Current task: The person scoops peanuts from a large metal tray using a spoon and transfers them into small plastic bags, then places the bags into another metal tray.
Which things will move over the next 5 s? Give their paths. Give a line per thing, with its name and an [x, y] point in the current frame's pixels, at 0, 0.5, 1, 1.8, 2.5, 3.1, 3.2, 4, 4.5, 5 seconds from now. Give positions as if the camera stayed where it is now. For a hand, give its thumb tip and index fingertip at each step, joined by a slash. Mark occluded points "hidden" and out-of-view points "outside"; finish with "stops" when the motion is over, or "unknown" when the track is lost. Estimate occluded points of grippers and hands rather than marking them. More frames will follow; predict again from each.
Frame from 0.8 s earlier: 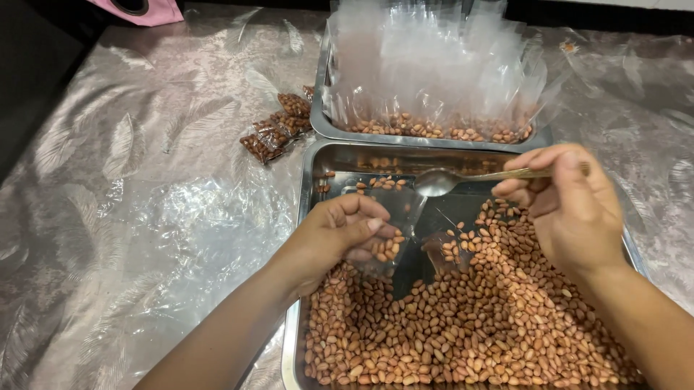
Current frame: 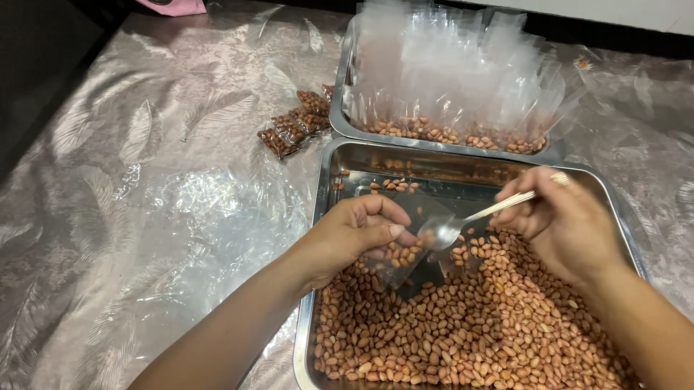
metal spoon with gold handle: [497, 208] [508, 202] [514, 193] [427, 285] [427, 285] [427, 285] [427, 285] [454, 252] [599, 170] [565, 188]
small clear plastic bag: [403, 247] [414, 250] [405, 231] [412, 255] [455, 124] [467, 125] [472, 116] hidden hidden hidden
small clear plastic bag: hidden hidden hidden hidden hidden hidden hidden [279, 188] [388, 277] [405, 256]
left hand: [398, 233]/[406, 223] [402, 240]/[410, 226] [394, 225]/[397, 210] [415, 253]/[413, 236] [405, 238]/[406, 218] [364, 213]/[384, 210] [304, 194]/[324, 178] [288, 145]/[285, 144] [398, 252]/[417, 241] [405, 241]/[406, 243]
right hand: [546, 169]/[526, 188] [583, 191]/[554, 198] [577, 168]/[556, 181] [422, 255]/[420, 246] [457, 142]/[462, 136] [456, 149]/[461, 129] [473, 144]/[483, 112] [479, 257]/[481, 267] [621, 152]/[617, 153] [502, 229]/[502, 239]

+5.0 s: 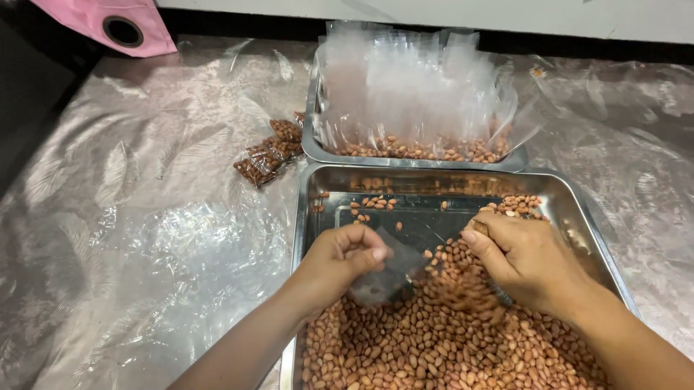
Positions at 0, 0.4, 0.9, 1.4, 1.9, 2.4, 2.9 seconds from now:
metal spoon with gold handle: [522, 192] [500, 207] [474, 222] [471, 214] [484, 202] [467, 212] [451, 235]
small clear plastic bag: [386, 271] [390, 287] [395, 282] [395, 277] [397, 280] [391, 285] [388, 280]
left hand: [384, 256]/[385, 257] [383, 276]/[389, 254] [387, 281]/[391, 260] [387, 282]/[391, 262] [384, 283]/[390, 259] [386, 285]/[389, 260] [386, 278]/[390, 256]
right hand: [475, 235]/[476, 245] [522, 176]/[509, 188] [503, 182]/[487, 196] [516, 187]/[498, 196] [524, 180]/[507, 185] [508, 179]/[487, 191] [499, 229]/[478, 229]

